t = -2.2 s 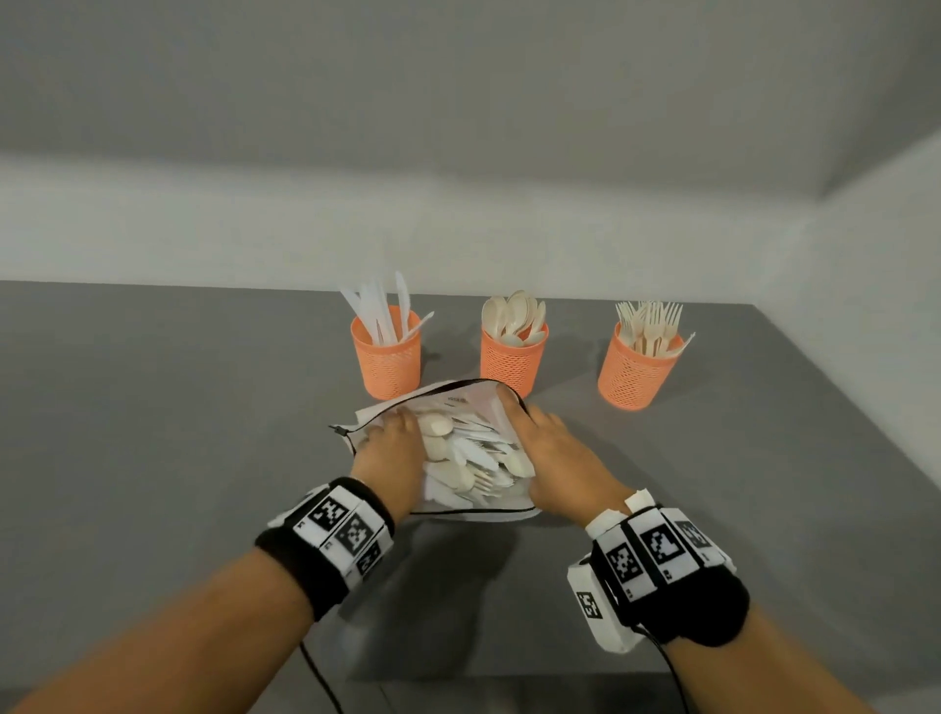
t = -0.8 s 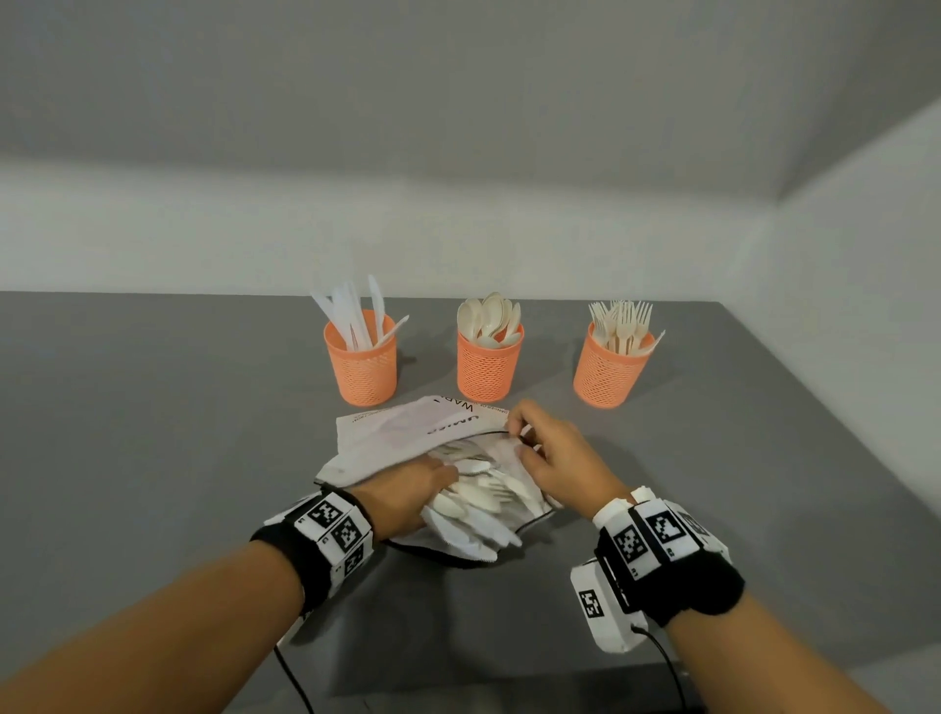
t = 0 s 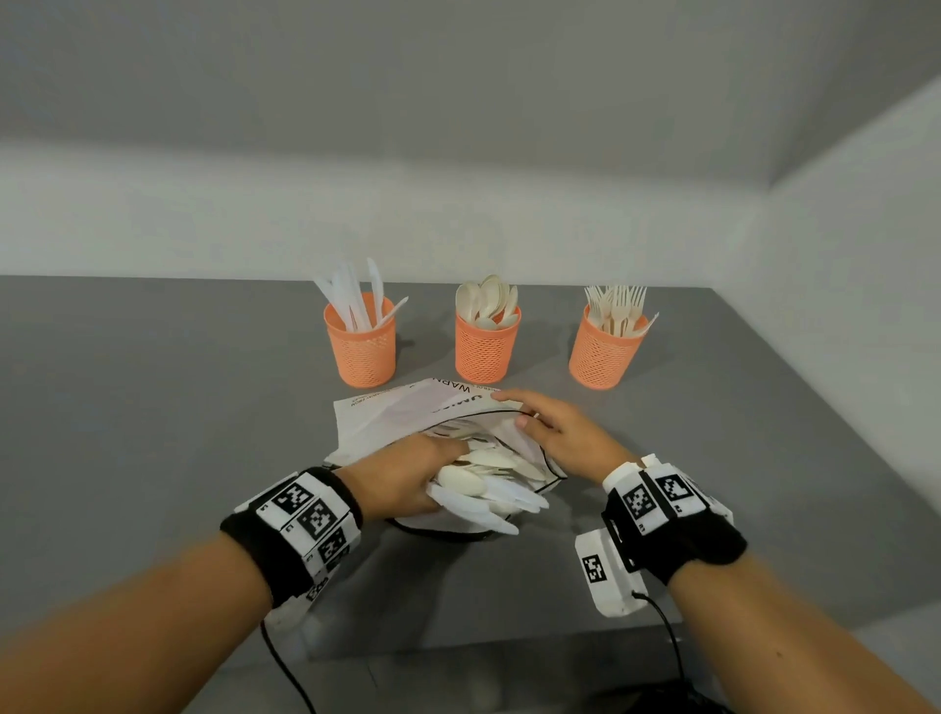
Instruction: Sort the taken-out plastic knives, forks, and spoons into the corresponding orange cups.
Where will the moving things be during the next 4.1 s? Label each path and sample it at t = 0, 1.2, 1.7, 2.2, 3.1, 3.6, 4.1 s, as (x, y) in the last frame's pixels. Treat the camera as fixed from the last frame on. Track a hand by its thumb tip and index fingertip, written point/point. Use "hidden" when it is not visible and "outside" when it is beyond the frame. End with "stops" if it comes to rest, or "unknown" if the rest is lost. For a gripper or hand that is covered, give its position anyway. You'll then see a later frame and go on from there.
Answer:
white zip packaging bag: (426, 439) (449, 509) stops
bunch of plastic cutlery, mostly spoons: (478, 489) (452, 346) (412, 301) (290, 264) (274, 260) (271, 280) (258, 273)
pair of white plastic knives: hidden hidden (447, 299) (378, 225) (344, 293) (360, 292) hidden
left hand: (462, 489)/(466, 471) (469, 343)/(477, 337) (441, 302)/(449, 300) (336, 268)/(338, 273) (327, 267)/(324, 269) (314, 280)/(319, 272) (314, 286)/(316, 283)
right hand: (517, 418)/(491, 396) (453, 367)/(468, 377) (438, 299)/(442, 313) (370, 247)/(356, 236) (322, 278)/(311, 287) (359, 265)/(351, 267) (284, 314)/(294, 304)

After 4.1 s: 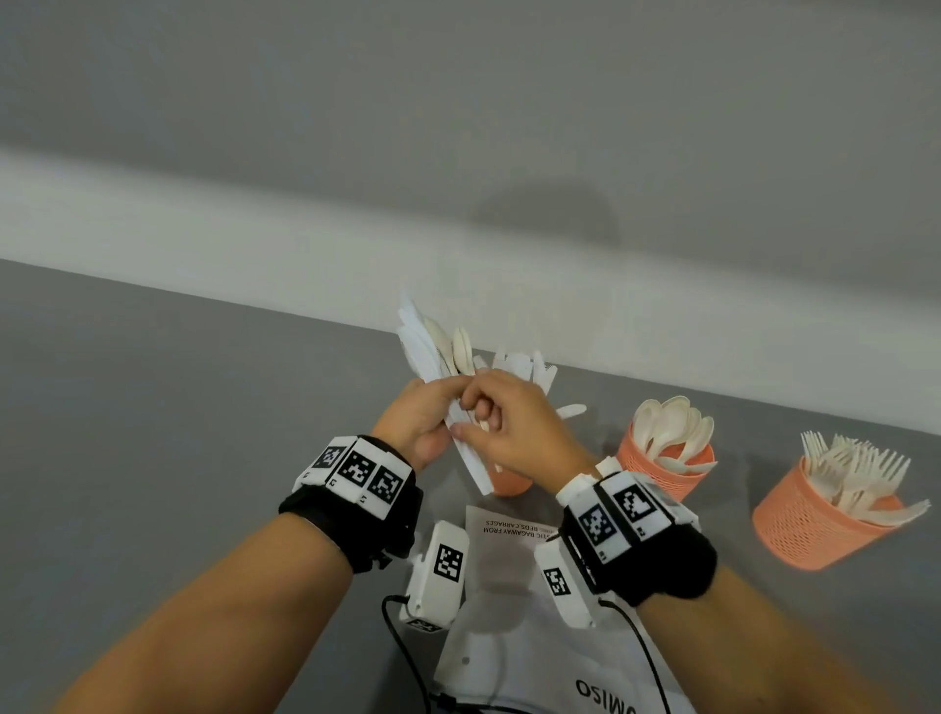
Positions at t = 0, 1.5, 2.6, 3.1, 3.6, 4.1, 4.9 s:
bunch of plastic cutlery, mostly spoons: (445, 386) (452, 385) (485, 405) (448, 394) (470, 402) (528, 412) (650, 441)
stack of white plastic knives: hidden hidden (508, 365) (547, 345) (528, 382) hidden hidden
left hand: (484, 387)/(489, 386) (482, 380)/(490, 372) (506, 397)/(532, 397) (468, 373)/(478, 374) (497, 386)/(520, 389) (558, 388)/(579, 386) (667, 417)/(698, 423)
right hand: (452, 421)/(464, 410) (525, 372)/(513, 366) (497, 358)/(497, 375) (538, 329)/(527, 331) (504, 415)/(511, 431) (539, 413)/(536, 391) (659, 437)/(657, 443)

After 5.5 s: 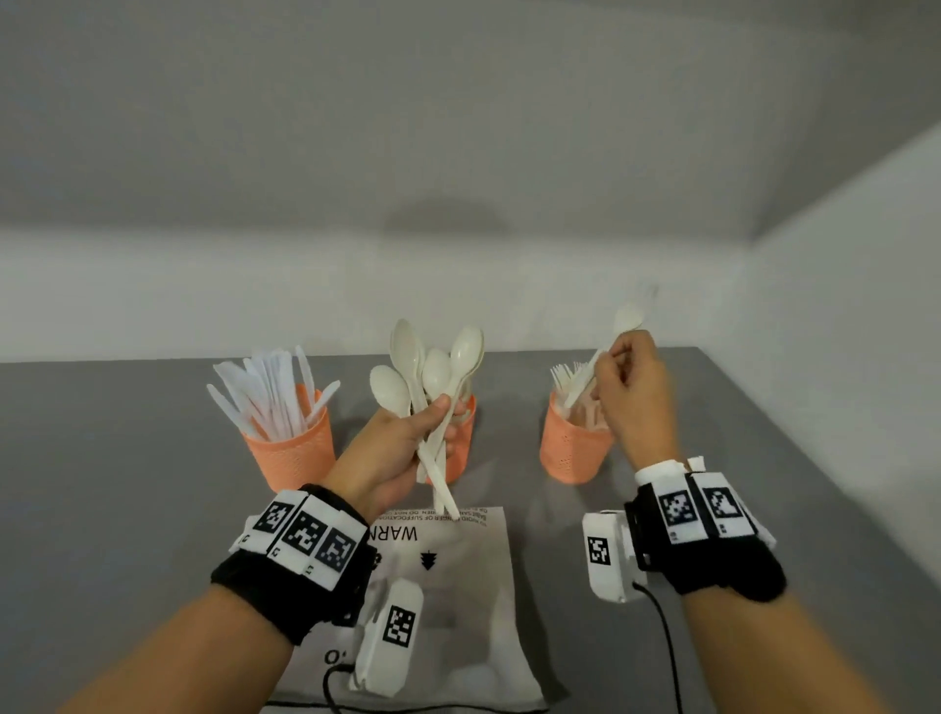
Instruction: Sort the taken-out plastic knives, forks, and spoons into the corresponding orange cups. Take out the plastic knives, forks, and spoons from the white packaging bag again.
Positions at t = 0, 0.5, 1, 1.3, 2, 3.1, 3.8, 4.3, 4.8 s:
white zip packaging bag: (426, 611) (426, 611) (426, 611) (426, 611) (426, 611) (426, 611) (426, 611) (426, 611) (398, 581)
bunch of plastic cutlery, mostly spoons: (431, 409) (471, 414) (495, 384) (506, 383) (495, 329) (454, 368) (436, 394) (434, 395) (428, 415)
cream plastic fork: (603, 358) (580, 386) hidden hidden hidden hidden hidden hidden hidden
left hand: (453, 399)/(468, 409) (499, 401)/(495, 403) (505, 404)/(506, 398) (502, 429)/(497, 386) (467, 434)/(423, 377) (463, 437)/(428, 377) (466, 441)/(432, 380) (429, 430)/(412, 394) (291, 711)/(326, 641)
right hand: (603, 356)/(600, 356) (588, 397)/(580, 396) (458, 394)/(453, 381) (483, 381)/(461, 382) (460, 325)/(472, 314) (444, 351)/(472, 306) (452, 389)/(430, 365) (438, 403)/(432, 380) outside/(380, 620)

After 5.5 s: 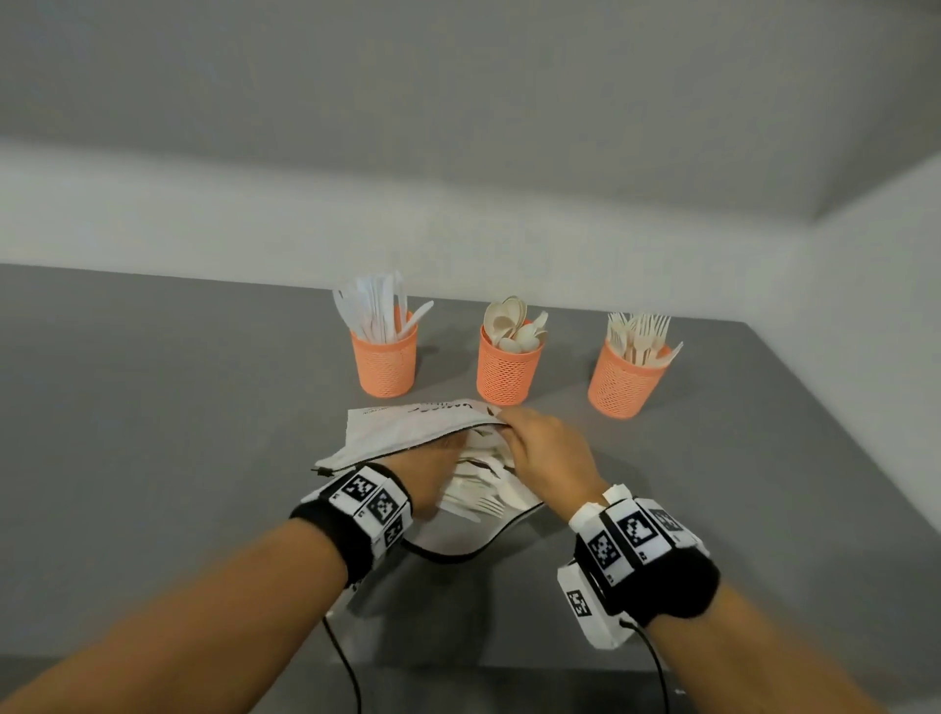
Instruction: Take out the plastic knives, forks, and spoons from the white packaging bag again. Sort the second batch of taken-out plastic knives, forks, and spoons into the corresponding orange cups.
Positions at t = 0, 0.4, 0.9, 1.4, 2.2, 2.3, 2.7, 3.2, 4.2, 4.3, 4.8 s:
white zip packaging bag: (434, 468) (443, 469) (444, 469) (448, 461) (454, 446) (456, 445) (454, 435) (464, 460) (445, 488) stops
bunch of plastic cutlery, mostly forks: (478, 478) (469, 464) (475, 455) (475, 459) (492, 452) (490, 457) (475, 441) (452, 397) (414, 376) (415, 373) (433, 360)
left hand: (432, 503)/(459, 419) (423, 482)/(422, 450) (438, 483)/(444, 452) (425, 486)/(452, 446) (456, 468)/(463, 433) (460, 475)/(462, 438) (450, 462)/(447, 436) (479, 428)/(476, 431) (437, 377)/(442, 369) (439, 374)/(440, 367) (457, 358)/(459, 341)
right hand: (501, 424)/(484, 409) (507, 420)/(491, 416) (503, 405)/(497, 404) (521, 435)/(521, 433) (569, 411)/(562, 408) (569, 418)/(562, 415) (577, 430)/(563, 424) (553, 404)/(535, 401) (451, 480)/(439, 474) (451, 478)/(437, 472) (434, 382)/(448, 355)

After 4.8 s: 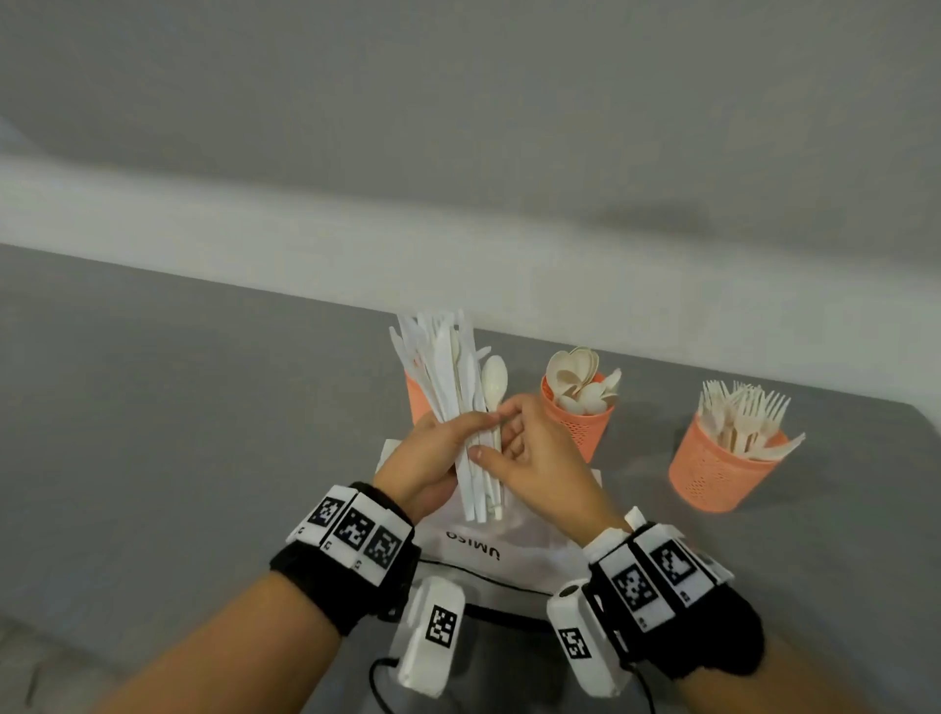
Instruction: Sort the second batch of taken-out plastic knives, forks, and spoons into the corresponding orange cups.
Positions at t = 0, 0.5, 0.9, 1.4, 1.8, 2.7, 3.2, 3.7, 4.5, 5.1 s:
bunch of plastic cutlery, mostly forks: (470, 420) (480, 385) (442, 346) (413, 331) (401, 334) (365, 317) (363, 322) (343, 293) (380, 323) (386, 330)
small bunch of white plastic knives: hidden hidden hidden hidden (439, 312) (472, 267) (439, 332) hidden hidden hidden
left hand: (499, 419)/(507, 399) (515, 396)/(519, 387) (460, 337)/(482, 339) (426, 313)/(451, 315) (422, 324)/(440, 325) (386, 306)/(388, 309) (389, 321)/(391, 312) (377, 286)/(369, 317) (392, 304)/(415, 301) (396, 314)/(418, 305)
right hand: (468, 445)/(489, 415) (463, 403)/(500, 385) (441, 360)/(458, 367) (416, 336)/(420, 345) (438, 333)/(422, 325) (458, 278)/(448, 279) (428, 329)/(425, 328) (357, 344)/(356, 338) (392, 316)/(391, 306) (391, 333)/(400, 326)

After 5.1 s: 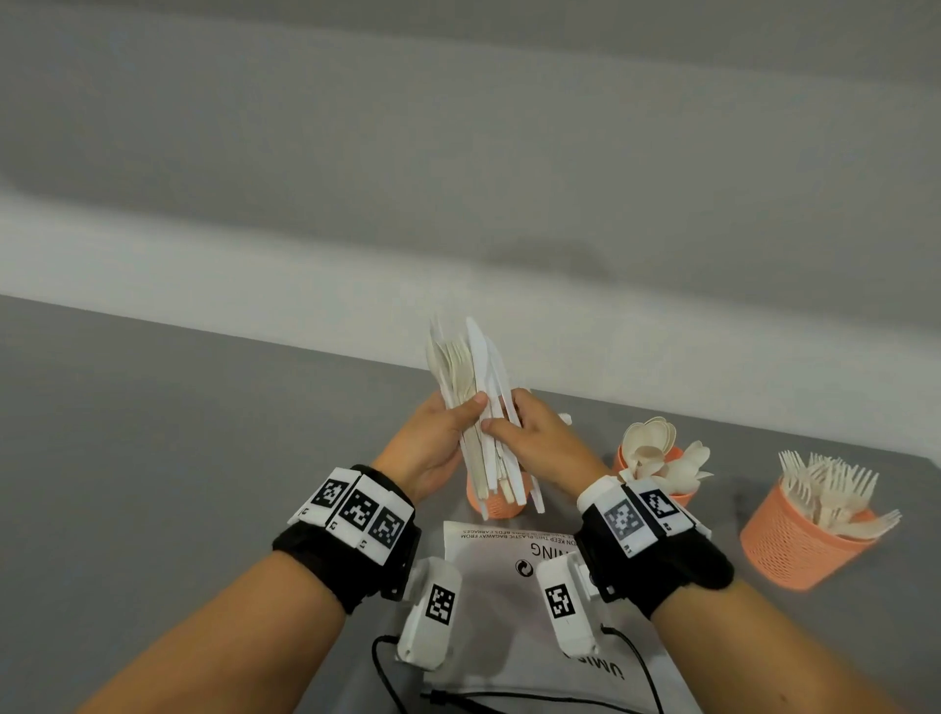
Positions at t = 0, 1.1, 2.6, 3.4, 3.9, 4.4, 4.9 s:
bunch of plastic cutlery, mostly forks: (470, 409) (450, 403) (450, 454) (446, 456) (452, 457) (455, 462) (438, 441)
small bunch of white plastic knives: (500, 405) (522, 419) hidden hidden hidden hidden hidden
few white plastic knives: hidden hidden (515, 361) (516, 411) (507, 389) (521, 379) (502, 417)
left hand: (486, 393)/(503, 380) (475, 400)/(489, 384) (489, 472)/(496, 466) (486, 467)/(487, 458) (490, 469)/(494, 452) (489, 480)/(500, 473) (470, 427)/(478, 427)
right hand: (481, 415)/(482, 404) (508, 399)/(496, 416) (509, 348)/(492, 358) (474, 394)/(467, 387) (458, 390)/(465, 367) (499, 351)/(482, 367) (450, 406)/(462, 382)

